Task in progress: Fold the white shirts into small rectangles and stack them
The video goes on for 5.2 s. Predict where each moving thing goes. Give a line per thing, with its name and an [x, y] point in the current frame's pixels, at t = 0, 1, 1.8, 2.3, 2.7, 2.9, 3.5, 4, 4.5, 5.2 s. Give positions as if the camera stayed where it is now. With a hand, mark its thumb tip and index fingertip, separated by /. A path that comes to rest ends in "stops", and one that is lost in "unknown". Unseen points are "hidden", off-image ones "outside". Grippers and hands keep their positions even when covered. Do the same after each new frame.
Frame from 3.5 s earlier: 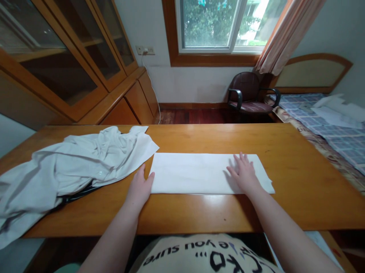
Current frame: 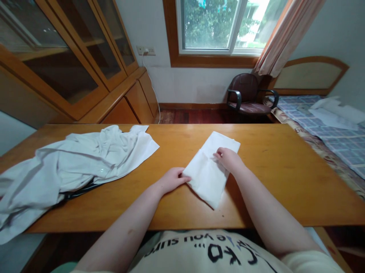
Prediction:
folded white shirt: [212, 167] [206, 167] [207, 167] [204, 166] [204, 166] [204, 166] [204, 166] [204, 166] [203, 165] [204, 175]
left hand: [191, 179]/[191, 178] [189, 178]/[185, 183] [205, 182]/[202, 163] [206, 184]/[197, 163] [199, 185]/[192, 164] [209, 193]/[206, 172] [202, 203]/[194, 171] [197, 206]/[191, 172] [207, 191]/[200, 164] [180, 188]/[193, 175]
right hand: [215, 155]/[217, 157] [220, 163]/[220, 166] [222, 161]/[221, 164] [208, 174]/[207, 162] [215, 175]/[217, 162] [214, 175]/[217, 162] [202, 204]/[200, 172] [222, 206]/[218, 173] [205, 185]/[206, 163] [227, 184]/[216, 176]

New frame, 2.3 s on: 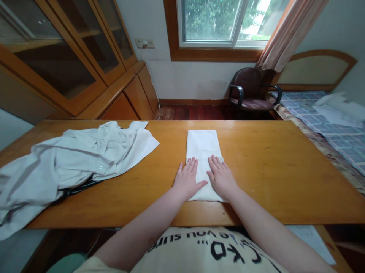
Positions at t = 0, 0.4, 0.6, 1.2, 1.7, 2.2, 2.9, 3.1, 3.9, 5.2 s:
folded white shirt: [205, 163] [204, 163] [204, 163] [204, 163] [204, 163] [204, 163] [204, 173] [204, 173] [207, 164] [204, 153]
left hand: [207, 181]/[198, 160] [199, 183]/[192, 161] [209, 190]/[207, 170] [202, 200]/[195, 169] [197, 203]/[192, 170] [208, 188]/[200, 162] [180, 185]/[194, 172] [184, 182]/[194, 172] [185, 181]/[189, 156] [189, 158]/[190, 156]
right hand: [209, 171]/[208, 159] [215, 172]/[218, 160] [214, 172]/[217, 159] [202, 201]/[201, 169] [222, 204]/[218, 170] [205, 182]/[207, 160] [227, 181]/[217, 173] [226, 184]/[215, 174] [223, 169]/[216, 164] [219, 162]/[216, 163]

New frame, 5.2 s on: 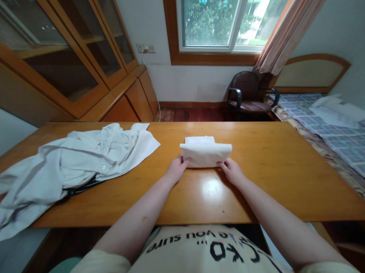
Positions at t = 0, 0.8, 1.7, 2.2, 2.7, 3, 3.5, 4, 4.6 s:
folded white shirt: [204, 153] [202, 153] [200, 161] [201, 161] [199, 161] [200, 161] [200, 160] [199, 162] [196, 169]
left hand: [190, 159]/[190, 156] [188, 155]/[187, 159] [186, 155]/[184, 153] [203, 153]/[200, 144] [186, 151]/[185, 142] [202, 161]/[200, 148] [200, 159]/[197, 148] [200, 161]/[195, 148] [198, 158]/[203, 150]
right hand: [219, 162]/[216, 164] [217, 156]/[218, 154] [200, 156]/[206, 143] [204, 156]/[209, 145] [204, 156]/[210, 145] [210, 154]/[209, 145] [204, 159]/[203, 150] [204, 156]/[206, 148] [203, 164]/[207, 155]

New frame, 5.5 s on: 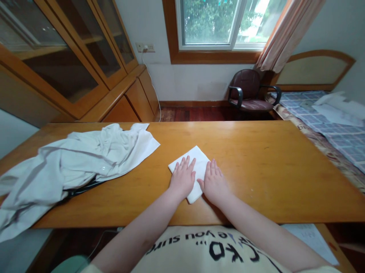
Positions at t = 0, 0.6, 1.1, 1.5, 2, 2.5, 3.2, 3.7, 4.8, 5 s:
folded white shirt: [194, 173] [194, 171] [195, 168] [196, 168] [196, 168] [196, 168] [198, 167] [235, 157] [285, 147] [285, 147]
left hand: [193, 171]/[194, 159] [196, 170]/[189, 153] [195, 172]/[193, 160] [193, 176]/[191, 162] [193, 176]/[190, 162] [193, 176]/[191, 162] [166, 160]/[169, 159] [168, 161]/[171, 160] stops
right hand: [200, 179]/[209, 163] [197, 164]/[197, 152] [201, 161]/[204, 150] [198, 162]/[198, 151] [200, 159]/[202, 149] [208, 158]/[213, 150] [179, 170]/[186, 155] [219, 156]/[224, 146] [270, 145]/[271, 137] [270, 145]/[271, 137]

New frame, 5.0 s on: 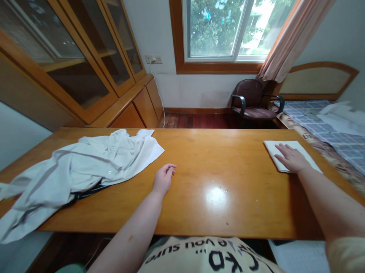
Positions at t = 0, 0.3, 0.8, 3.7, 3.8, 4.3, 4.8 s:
crumpled white shirt: [102, 160] [102, 160] [102, 160] [124, 150] [123, 152] [121, 155] [113, 154]
crumpled white shirt: [40, 195] [40, 195] [40, 195] [71, 203] [75, 205] [64, 185] [56, 183]
left hand: [172, 168]/[175, 167] [173, 169]/[177, 168] [174, 169]/[177, 169] [141, 163]/[135, 150] [151, 167]/[145, 154] [110, 177]/[114, 169] [119, 158]/[108, 146]
right hand: [275, 154]/[276, 146] [275, 150]/[279, 143] [263, 151]/[270, 146] [227, 154]/[233, 148] stops

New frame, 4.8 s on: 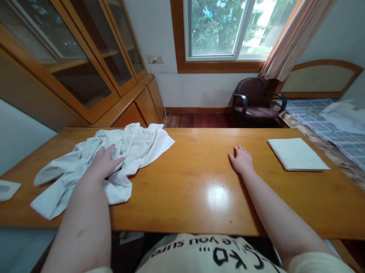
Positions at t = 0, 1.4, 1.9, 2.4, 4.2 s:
crumpled white shirt: [117, 154] [129, 149] hidden hidden [187, 157]
crumpled white shirt: [64, 182] [68, 194] stops
left hand: [123, 157]/[112, 146] [136, 149]/[109, 143] unknown

